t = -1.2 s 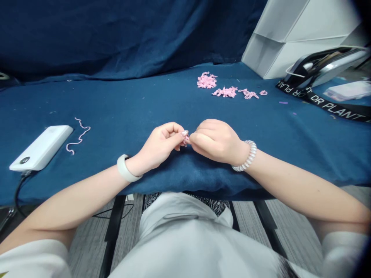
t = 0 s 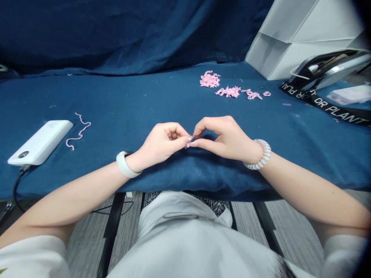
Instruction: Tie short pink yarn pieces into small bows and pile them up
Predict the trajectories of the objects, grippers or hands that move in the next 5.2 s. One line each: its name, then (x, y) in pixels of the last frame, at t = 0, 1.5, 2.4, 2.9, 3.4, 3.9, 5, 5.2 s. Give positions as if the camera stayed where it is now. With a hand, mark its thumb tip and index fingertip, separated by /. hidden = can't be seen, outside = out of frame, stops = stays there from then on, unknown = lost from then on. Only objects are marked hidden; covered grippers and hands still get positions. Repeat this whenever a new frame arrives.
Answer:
short pink yarn piece: (190, 141) hidden (192, 134) (194, 132) (194, 134) (196, 130) (196, 135) (196, 135)
left hand: (193, 141)/(187, 143) (188, 138)/(188, 141) (191, 131)/(187, 132) (192, 138)/(192, 135) (194, 139)/(193, 136) (192, 136)/(189, 134) (193, 140)/(194, 137) (193, 141)/(195, 138)
right hand: (193, 144)/(198, 140) (191, 161)/(190, 164) (190, 137)/(195, 143) (191, 133)/(196, 138) (191, 138)/(195, 140) (195, 134)/(196, 136) (190, 138)/(197, 139) (190, 139)/(200, 140)

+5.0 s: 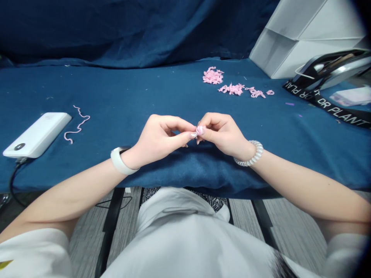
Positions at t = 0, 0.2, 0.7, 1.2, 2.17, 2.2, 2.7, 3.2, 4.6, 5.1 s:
short pink yarn piece: (199, 130) (200, 131) (196, 129) (195, 125) stops
left hand: (197, 136)/(198, 133) (197, 137)/(199, 134) (195, 132)/(193, 133) (195, 128)/(189, 130) (196, 135)/(192, 126) (195, 135)/(192, 126) (190, 126)/(190, 127) (187, 128)/(188, 131) (189, 130)/(192, 131) (189, 125)/(191, 125)
right hand: (195, 134)/(201, 135) (194, 135)/(203, 137) (191, 134)/(200, 135) (193, 129)/(197, 133) (194, 127)/(199, 132) (194, 127)/(198, 132) (191, 125)/(198, 132) (191, 125)/(197, 132) (193, 122)/(192, 126) (192, 126)/(191, 129)

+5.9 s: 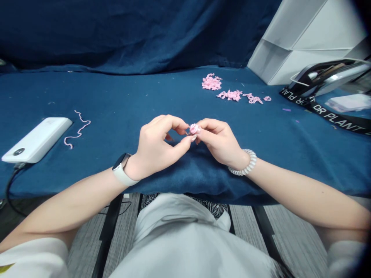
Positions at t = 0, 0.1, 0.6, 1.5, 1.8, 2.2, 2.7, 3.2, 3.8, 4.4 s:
left hand: (191, 137)/(185, 133) (189, 136)/(186, 134) (186, 132)/(184, 135) (188, 137)/(187, 141) (187, 140)/(190, 141) (183, 133)/(183, 130) (186, 134)/(185, 136) (187, 138)/(190, 141) (188, 139)/(190, 139) (184, 135)/(184, 134)
right hand: (193, 132)/(191, 136) (193, 132)/(191, 136) (191, 133)/(190, 138) (192, 133)/(192, 139) (191, 135)/(192, 141) (193, 135)/(191, 138) (192, 135)/(190, 139) (191, 135)/(191, 141) (194, 134)/(188, 120) (192, 137)/(192, 137)

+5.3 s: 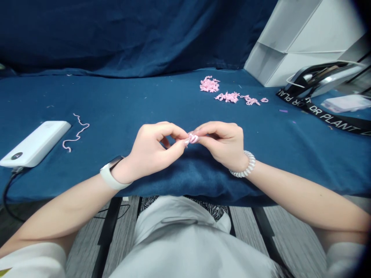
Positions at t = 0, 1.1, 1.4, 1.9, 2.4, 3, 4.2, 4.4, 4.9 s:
left hand: (187, 142)/(189, 142) (185, 144)/(188, 142) (185, 144)/(188, 145) (186, 143)/(185, 146) (183, 141)/(181, 143) (181, 138)/(179, 138) (185, 140)/(184, 142) (185, 140)/(183, 141) (182, 134)/(180, 135)
right hand: (192, 140)/(193, 140) (191, 141)/(191, 142) (190, 142)/(191, 143) (189, 142)/(189, 138) (191, 142)/(188, 140) (195, 134)/(195, 140) (185, 142)/(187, 146) (185, 141)/(188, 146) (190, 131)/(189, 142)

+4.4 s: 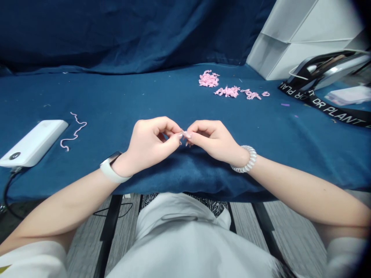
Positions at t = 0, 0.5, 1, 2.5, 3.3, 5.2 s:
short pink yarn piece: (185, 134) (185, 131) (185, 135) (184, 132) (182, 159) hidden
short pink yarn piece: (76, 131) (76, 131) (76, 131) (76, 131) (76, 131) (55, 122)
left hand: (182, 136)/(180, 137) (179, 130)/(177, 132) (183, 135)/(180, 136) (183, 126)/(184, 126) (180, 123)/(178, 128) (82, 122)/(77, 127)
right hand: (182, 137)/(186, 142) (188, 127)/(187, 138) (185, 135)/(185, 142) (185, 136)/(185, 140) (182, 136)/(182, 140) (190, 97)/(186, 78)

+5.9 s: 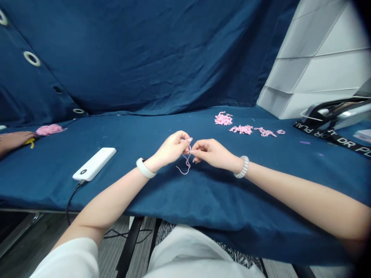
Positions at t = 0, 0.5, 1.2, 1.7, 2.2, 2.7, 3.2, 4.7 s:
short pink yarn piece: (188, 160) (188, 166) hidden hidden hidden (205, 159) (193, 144) (189, 157)
left hand: (192, 139)/(188, 142) (191, 149)/(190, 149) (211, 163)/(196, 154) (198, 162)/(181, 146) (202, 161)/(206, 161) (194, 155)/(198, 152) (166, 123)/(175, 142) (174, 134)/(175, 131)
right hand: (189, 154)/(192, 158) (189, 158)/(195, 163) (171, 207)/(158, 181) (162, 199)/(144, 170) (178, 166)/(175, 137) (209, 145)/(209, 154) (212, 150)/(214, 154) (216, 147)/(219, 149)

